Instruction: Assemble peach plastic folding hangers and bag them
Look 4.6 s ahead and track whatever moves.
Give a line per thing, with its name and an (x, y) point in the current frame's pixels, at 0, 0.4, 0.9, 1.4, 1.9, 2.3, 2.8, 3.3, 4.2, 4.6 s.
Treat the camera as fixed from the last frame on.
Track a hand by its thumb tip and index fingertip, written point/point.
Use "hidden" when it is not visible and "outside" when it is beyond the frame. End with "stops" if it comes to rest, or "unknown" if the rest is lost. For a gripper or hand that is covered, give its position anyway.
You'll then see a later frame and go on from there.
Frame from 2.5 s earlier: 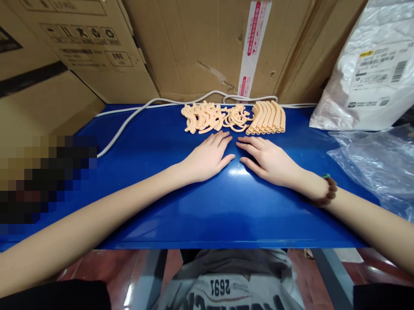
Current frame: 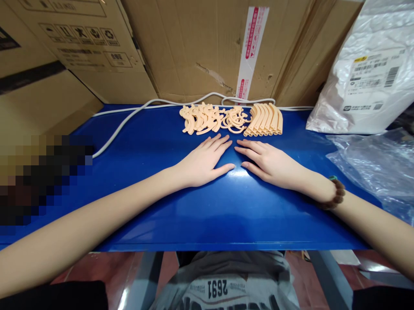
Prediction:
peach plastic hanger arm: hidden hidden hidden hidden hidden hidden (278, 115) (280, 114) (237, 159) (238, 162)
peach plastic hanger arm: hidden hidden hidden hidden hidden hidden (280, 115) (282, 114) (234, 154) (237, 156)
left hand: (236, 166)/(232, 142) (235, 166)/(232, 142) (235, 166)/(232, 145) (233, 165)/(232, 148) (234, 164)/(233, 147) (235, 163)/(233, 145) (235, 163)/(233, 145) (234, 164)/(233, 146) (232, 161)/(230, 154) (224, 160)/(222, 158)
right hand: (242, 164)/(234, 150) (242, 165)/(234, 150) (244, 162)/(236, 151) (287, 108)/(293, 101) (270, 110)/(282, 112) (271, 108)/(281, 112) (276, 109)/(280, 112) (279, 112)/(280, 117) (243, 164)/(235, 153) (243, 169)/(236, 156)

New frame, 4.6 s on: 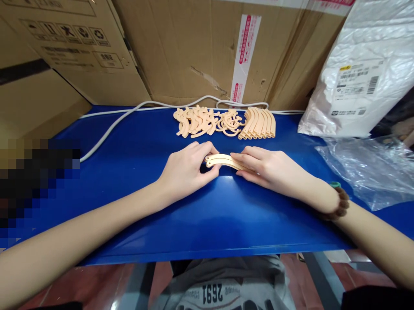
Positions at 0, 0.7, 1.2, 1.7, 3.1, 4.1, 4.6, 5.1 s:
peach plastic hanger arm: (233, 164) (233, 170) (234, 170) (236, 171) (239, 175) (240, 177) (252, 178) (200, 162)
peach plastic hanger arm: (232, 159) (231, 165) (234, 165) (235, 166) (237, 169) (235, 164) stops
left hand: (219, 163)/(216, 161) (223, 171)/(214, 169) (223, 171)/(218, 167) (225, 173)/(224, 168) (225, 176)/(225, 172) (226, 176)/(220, 176) (229, 164)/(224, 163) (213, 132)/(216, 144)
right hand: (238, 172)/(231, 159) (238, 173)/(232, 164) (243, 156)/(239, 149) (239, 110)/(235, 112) (233, 149)/(236, 147) (236, 150)/(238, 146) stops

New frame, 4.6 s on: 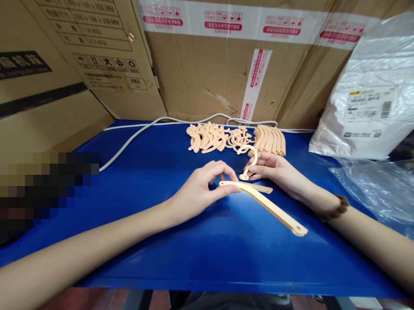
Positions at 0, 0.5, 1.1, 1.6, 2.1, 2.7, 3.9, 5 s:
peach plastic hanger arm: (264, 201) (212, 183) (217, 178) (217, 177) (218, 179) (215, 176) (207, 171) (207, 173)
left hand: (240, 185)/(234, 184) (227, 154)/(228, 164) (227, 177)/(221, 182) (230, 177)/(221, 184) (231, 179)/(227, 182) (233, 182)/(235, 183) (228, 183)/(235, 172) (229, 185)/(239, 175)
right hand: (249, 169)/(249, 165) (248, 169)/(249, 166) (248, 168)/(251, 164) (248, 169)/(252, 163) (248, 170)/(256, 166) (248, 170)/(245, 154) (248, 170)/(244, 152) (249, 172)/(244, 150)

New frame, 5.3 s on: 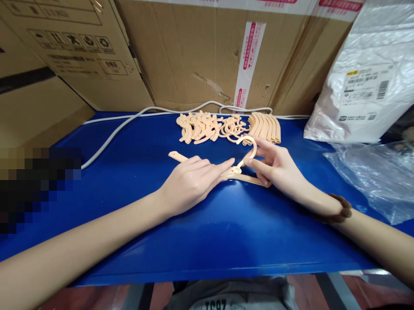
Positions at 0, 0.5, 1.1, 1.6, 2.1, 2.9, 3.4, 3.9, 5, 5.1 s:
peach plastic hanger arm: (199, 165) (199, 166) (197, 166) (192, 172) (195, 183) (196, 187) (193, 180) (193, 182) (195, 185) (195, 185)
peach plastic hanger arm: (245, 178) (245, 178) (245, 178) (245, 178) (241, 177) (239, 175) (240, 168) (245, 170) (242, 175) (242, 175)
peach plastic hanger hook: (252, 149) (251, 150) (249, 151) (238, 148) (217, 140) (218, 141) (218, 140) (212, 140) (225, 147) (226, 147)
left hand: (224, 176)/(232, 160) (225, 177)/(232, 159) (225, 174)/(231, 157) (219, 170)/(220, 168) (220, 162)/(218, 167) (222, 158)/(223, 163) (222, 157)/(225, 155) (224, 157)/(223, 153) (225, 163)/(227, 160) (225, 164)/(227, 162)
right hand: (243, 160)/(240, 136) (241, 161)/(236, 142) (240, 161)/(237, 143) (237, 163)/(236, 152) (233, 180)/(231, 169) (236, 173)/(231, 173) (241, 165)/(233, 166) (232, 172)/(249, 178) (232, 177)/(230, 173) (232, 178)/(229, 172)

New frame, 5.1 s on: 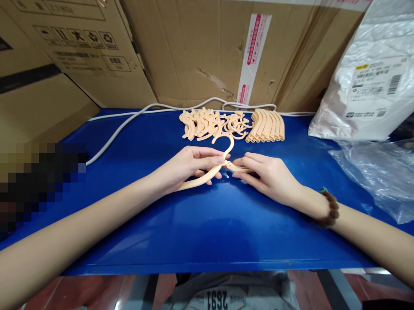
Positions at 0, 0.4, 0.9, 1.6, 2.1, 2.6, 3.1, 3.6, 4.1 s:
left hand: (228, 160)/(230, 158) (229, 166)/(229, 166) (227, 169)/(228, 167) (227, 170)/(226, 168) (227, 169)/(226, 168) (227, 167)/(226, 166) (227, 167)/(226, 166) (229, 166)/(227, 165) (231, 165)/(229, 165)
right hand: (235, 174)/(232, 169) (234, 178)/(232, 173) (234, 179)/(227, 172) (234, 180)/(230, 174) (234, 180)/(229, 172) (234, 180)/(225, 166) (234, 179)/(224, 169) (234, 179)/(226, 171) (235, 178)/(229, 173)

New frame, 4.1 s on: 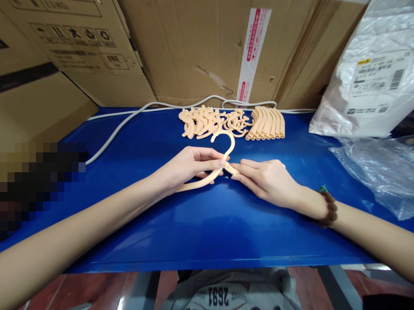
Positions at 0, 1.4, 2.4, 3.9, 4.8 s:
peach plastic hanger arm: (199, 183) (196, 174) (194, 175) (220, 185) (229, 186)
peach plastic hanger arm: (245, 177) (254, 169) (242, 150) (244, 147) (241, 150)
peach plastic hanger hook: (230, 140) (241, 153) (235, 150) (240, 153) (245, 157)
left hand: (231, 163)/(229, 163) (230, 177)/(229, 170) (229, 178)/(228, 170) (235, 190)/(237, 180) (234, 189)/(232, 182)
right hand: (235, 176)/(230, 171) (232, 178)/(238, 175) (243, 168)/(251, 175) (241, 161)/(246, 164) (249, 160)/(240, 149)

